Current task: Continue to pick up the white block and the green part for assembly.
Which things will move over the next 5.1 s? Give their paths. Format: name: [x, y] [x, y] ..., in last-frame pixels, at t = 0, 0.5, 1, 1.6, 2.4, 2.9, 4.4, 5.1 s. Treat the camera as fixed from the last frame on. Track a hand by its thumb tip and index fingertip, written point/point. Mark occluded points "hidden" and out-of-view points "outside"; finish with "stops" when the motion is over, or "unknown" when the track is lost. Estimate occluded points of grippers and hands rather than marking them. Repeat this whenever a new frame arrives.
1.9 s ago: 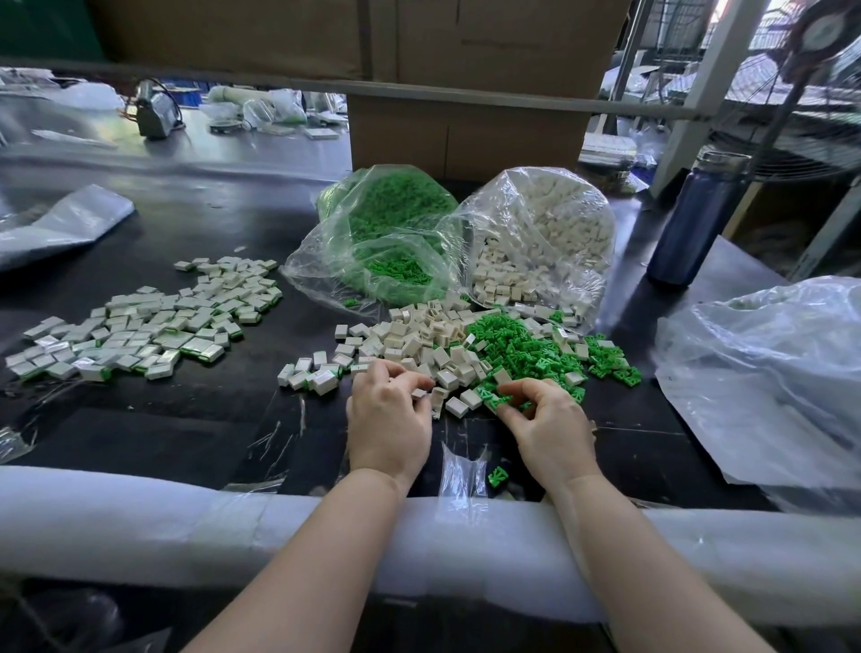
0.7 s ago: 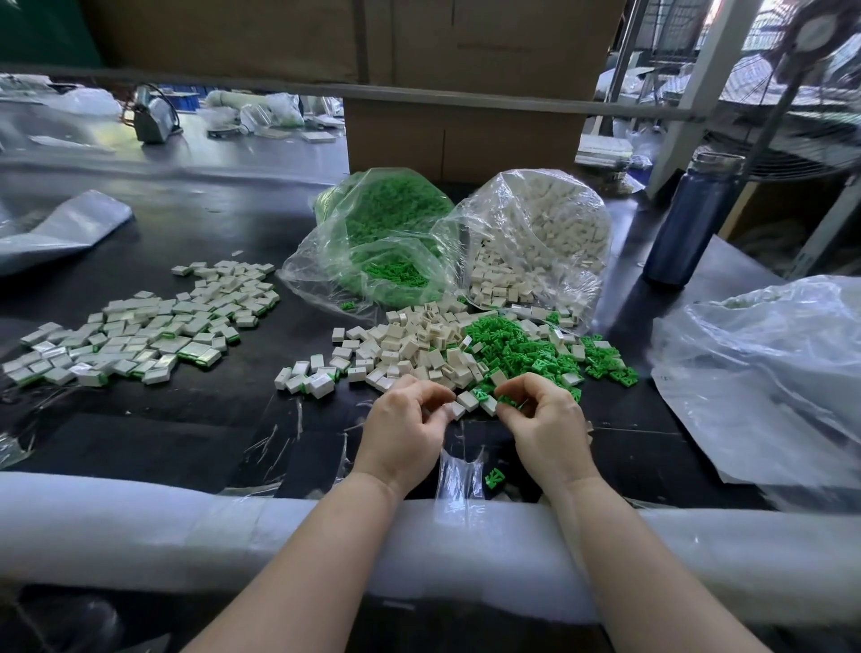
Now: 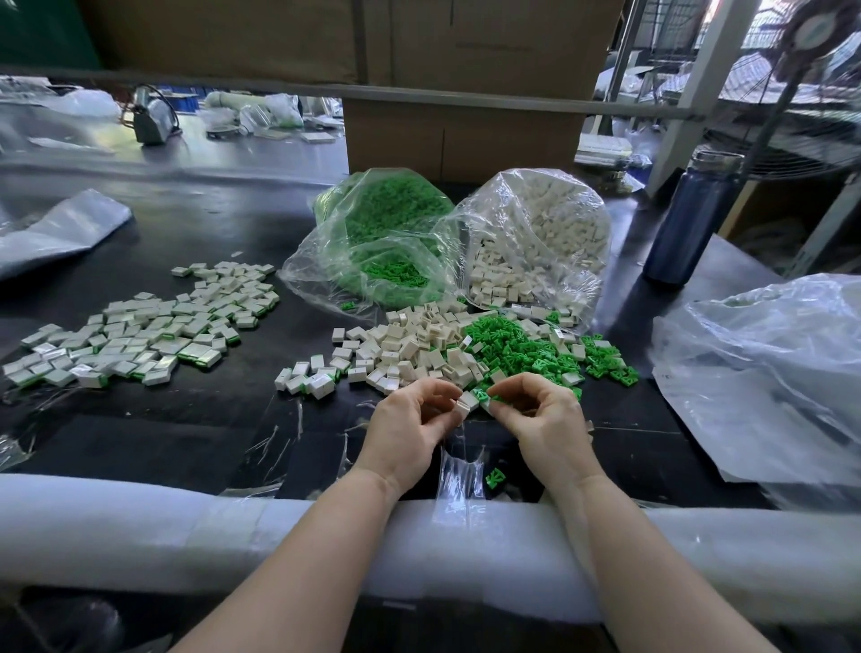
white plastic block: [459, 405] [465, 410] [467, 416] [471, 425] [467, 424] [468, 413] [455, 408] [462, 417]
small green plastic part: [487, 400] [480, 405] [473, 415] [476, 423] [475, 416] [475, 412] [470, 410] hidden
left hand: [462, 414]/[467, 397] [468, 415]/[472, 404] [470, 422]/[474, 412] [471, 428]/[477, 418] [485, 431]/[480, 405] [467, 408]/[473, 407] [472, 414]/[482, 405] [482, 423]/[492, 413]
right hand: [486, 403]/[486, 395] [479, 410]/[488, 402] [473, 418]/[472, 410] [474, 428]/[474, 416] [473, 418]/[477, 412] [473, 407]/[474, 413] [468, 396]/[454, 398] [462, 411]/[452, 423]

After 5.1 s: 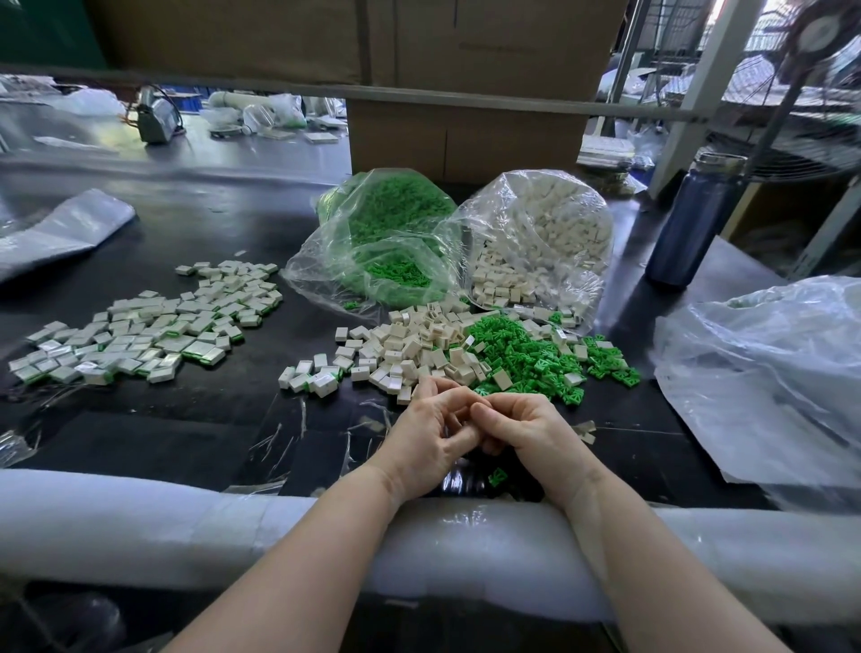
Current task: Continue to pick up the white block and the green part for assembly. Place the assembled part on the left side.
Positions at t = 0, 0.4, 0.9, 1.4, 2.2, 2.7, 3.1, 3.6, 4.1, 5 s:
white plastic block: [464, 416] [466, 419] [467, 417] [466, 419] [464, 413] [469, 410] [464, 395] hidden hidden [335, 396]
small green plastic part: hidden hidden hidden hidden hidden [474, 409] [466, 395] hidden hidden [338, 402]
left hand: [484, 422]/[495, 412] [483, 426]/[494, 413] [486, 423]/[492, 417] [486, 428]/[493, 421] [488, 412]/[491, 409] [479, 416]/[484, 409] [466, 400]/[469, 384] [361, 375]/[349, 351] [376, 388]/[363, 360] [448, 407]/[432, 408]
right hand: [465, 410]/[454, 422] [469, 413]/[459, 425] [469, 405]/[455, 419] [470, 411]/[459, 422] [476, 391]/[457, 414] [473, 406]/[475, 409] [490, 385]/[496, 405] [501, 383]/[511, 411] [511, 380]/[517, 408] [508, 386]/[513, 407]

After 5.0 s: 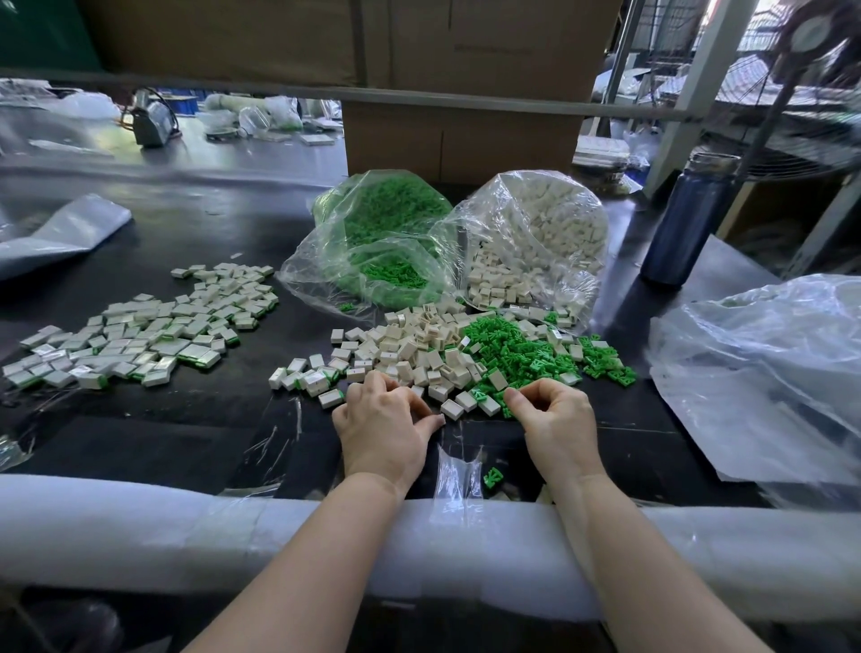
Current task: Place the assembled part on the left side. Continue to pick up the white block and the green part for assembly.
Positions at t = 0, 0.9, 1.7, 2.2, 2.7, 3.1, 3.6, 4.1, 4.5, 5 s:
white plastic block: [452, 408] [455, 408] [450, 419] [457, 428] [454, 410] [460, 412] [463, 413] [464, 417] [469, 424] [470, 433]
small green plastic part: hidden [514, 408] [508, 410] [500, 406] [491, 403] [483, 400] [473, 410] [469, 415] hidden hidden
left hand: [444, 407]/[428, 409] [456, 404]/[464, 381] [461, 412]/[460, 389] [474, 429]/[472, 409] [465, 414]/[471, 407] [463, 419]/[468, 408] [468, 420]/[465, 410] [466, 418]/[468, 410] [466, 422]/[474, 417] [470, 431]/[475, 426]
right hand: [503, 387]/[508, 407] [511, 404]/[507, 396] [507, 406]/[507, 403] [504, 407]/[508, 407] [501, 403]/[500, 403] [479, 406]/[480, 398] [471, 411]/[470, 403] [471, 416]/[466, 412] [470, 425]/[471, 414] [470, 435]/[474, 423]

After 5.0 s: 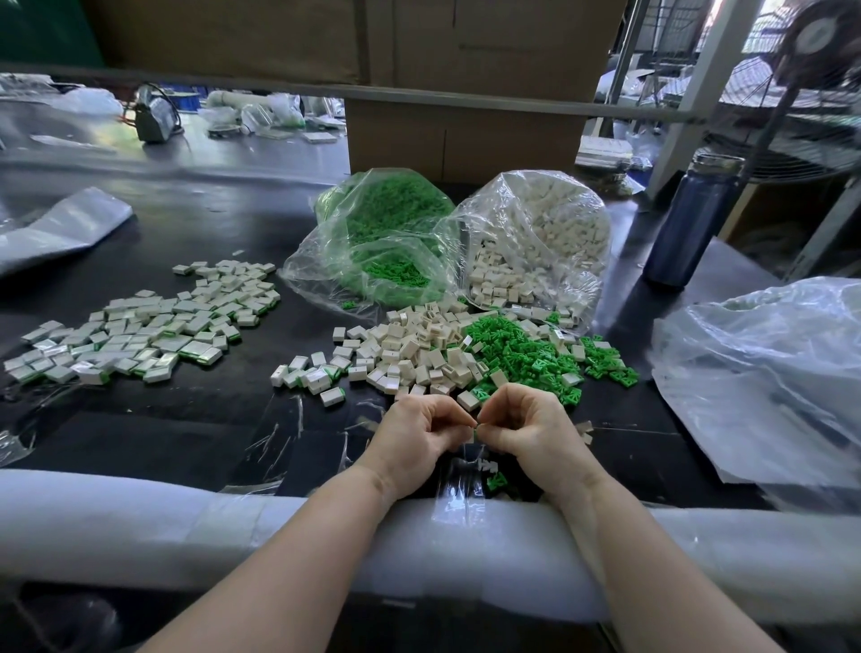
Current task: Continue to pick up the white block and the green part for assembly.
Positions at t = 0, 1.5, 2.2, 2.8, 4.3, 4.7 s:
white plastic block: [472, 432] [469, 425] [464, 410] [469, 404] [472, 425] [469, 418]
small green plastic part: hidden [473, 425] [476, 406] [476, 405] hidden hidden
left hand: [472, 430]/[477, 425] [468, 425]/[475, 421] [470, 420]/[473, 397] [465, 402]/[475, 400] [473, 422]/[479, 421] [468, 412]/[482, 406]
right hand: [472, 435]/[477, 423] [469, 418]/[472, 433] [473, 399]/[474, 415] [475, 407]/[472, 405] [467, 429]/[469, 415] [469, 413]/[476, 407]

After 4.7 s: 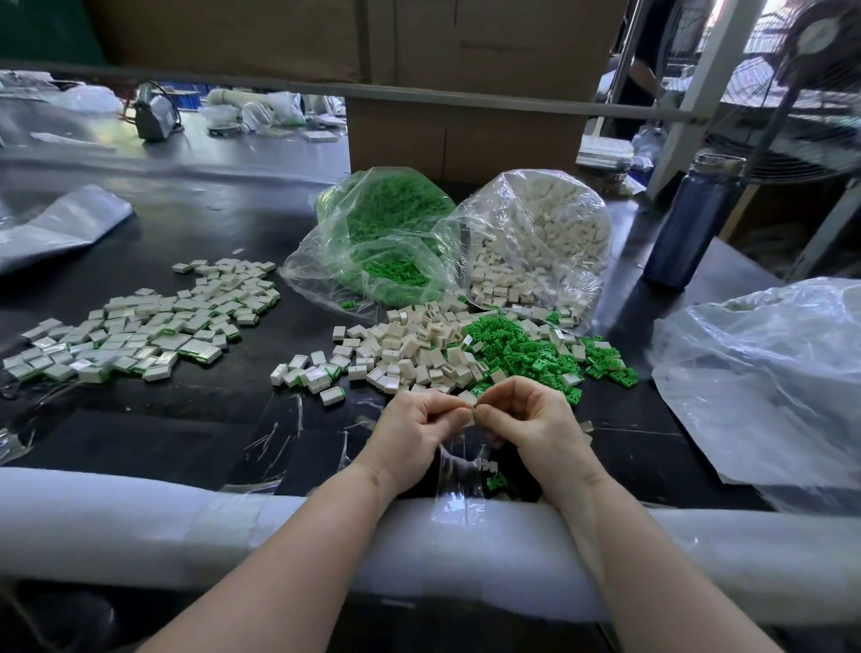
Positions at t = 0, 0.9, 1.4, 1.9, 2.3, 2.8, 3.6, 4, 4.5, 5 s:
right hand: [469, 412]/[477, 407] [468, 418]/[473, 428] [474, 406]/[477, 405] [472, 413]/[474, 421] [473, 406]/[473, 407] [476, 407]/[474, 409] [471, 415]/[475, 424] [468, 411]/[473, 418] [469, 402]/[470, 404] [464, 406]/[453, 415]

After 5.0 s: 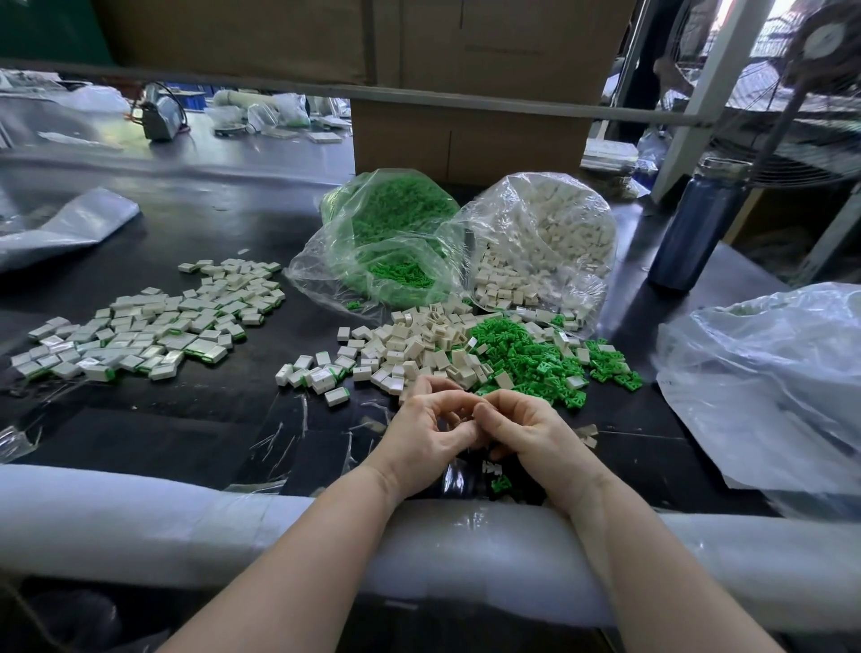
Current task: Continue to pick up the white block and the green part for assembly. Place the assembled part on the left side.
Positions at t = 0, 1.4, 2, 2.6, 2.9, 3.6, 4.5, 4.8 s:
white plastic block: [467, 417] [469, 421] [469, 422] [469, 407] [472, 411] hidden [347, 383] [347, 383]
small green plastic part: hidden hidden hidden [474, 405] [476, 410] hidden [350, 390] [350, 390]
left hand: [483, 422]/[494, 409] [482, 427]/[493, 421] [482, 432]/[492, 424] [479, 412]/[479, 409] [478, 413]/[486, 408] [372, 385]/[340, 357] [426, 403]/[433, 370] [436, 410]/[450, 387]
right hand: [469, 409]/[458, 417] [475, 411]/[456, 426] [472, 412]/[460, 430] [476, 407]/[474, 403] [477, 407]/[478, 411] [524, 388]/[524, 399] [521, 408]/[510, 388] [518, 407]/[513, 392]

